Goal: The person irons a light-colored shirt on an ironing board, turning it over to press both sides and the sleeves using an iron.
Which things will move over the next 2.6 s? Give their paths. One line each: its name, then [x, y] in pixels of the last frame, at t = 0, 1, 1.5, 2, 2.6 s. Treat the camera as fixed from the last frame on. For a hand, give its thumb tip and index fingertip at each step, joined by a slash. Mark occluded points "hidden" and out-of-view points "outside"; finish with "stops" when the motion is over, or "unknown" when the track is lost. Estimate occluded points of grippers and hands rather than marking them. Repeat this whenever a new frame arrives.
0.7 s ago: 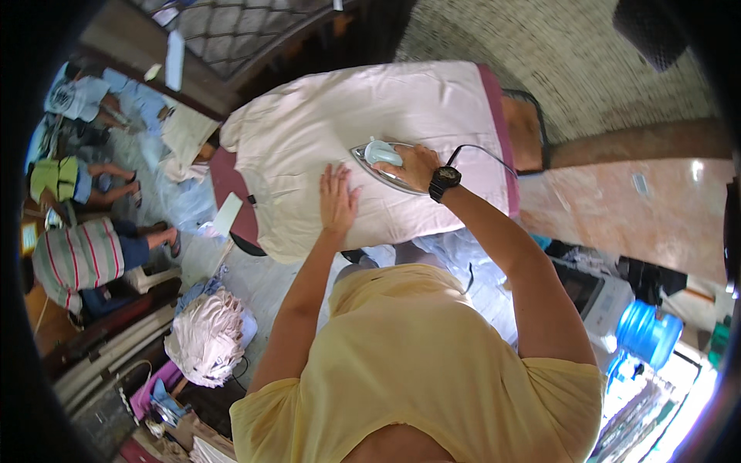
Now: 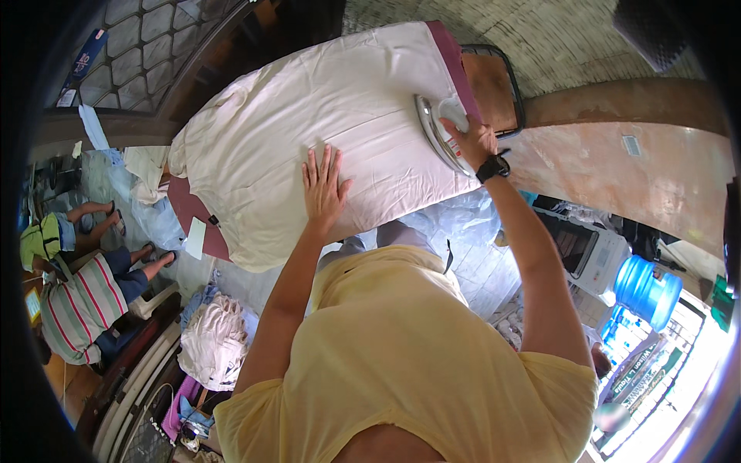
white and silver clothes iron: [447, 134] [493, 90] [497, 97] stops
pale pink shirt: [324, 133] [322, 142] [325, 148] [330, 140] [332, 148]
left hand: [350, 178]/[340, 151] [228, 200]/[212, 198] [199, 172]/[179, 180] [184, 112]/[176, 101] [206, 168]/[191, 170]
right hand: [436, 122]/[458, 121] [489, 63]/[505, 79] [496, 75]/[512, 82] [431, 74]/[443, 60] [432, 68]/[443, 66]

